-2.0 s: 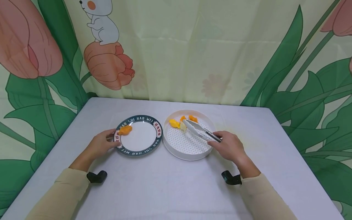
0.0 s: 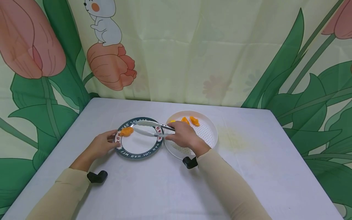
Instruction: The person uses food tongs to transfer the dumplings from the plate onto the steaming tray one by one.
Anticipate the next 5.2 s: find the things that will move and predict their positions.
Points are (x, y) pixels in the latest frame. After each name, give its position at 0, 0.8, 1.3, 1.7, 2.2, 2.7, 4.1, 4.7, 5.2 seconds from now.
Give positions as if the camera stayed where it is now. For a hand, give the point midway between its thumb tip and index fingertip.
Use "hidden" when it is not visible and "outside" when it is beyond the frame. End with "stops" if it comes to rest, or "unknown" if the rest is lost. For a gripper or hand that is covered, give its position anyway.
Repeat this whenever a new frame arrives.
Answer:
metal food tongs: (153, 129) (147, 128) (146, 129) (151, 128) (172, 126) (193, 128) (216, 130) (216, 127) (210, 127)
orange dumpling: (127, 131) (126, 131) (125, 131) (129, 127) (148, 121) (168, 120) (193, 122) (192, 129) (192, 129)
right hand: (167, 133) (160, 130) (159, 131) (166, 131) (186, 130) (207, 132) (229, 136) (228, 133) (223, 134)

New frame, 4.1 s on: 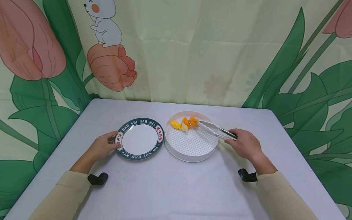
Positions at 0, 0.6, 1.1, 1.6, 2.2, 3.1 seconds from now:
metal food tongs: (217, 130) (217, 127) (210, 127) (198, 131) (182, 140) hidden
right hand: (230, 136) (229, 133) (224, 134) (212, 141) (195, 151) unknown

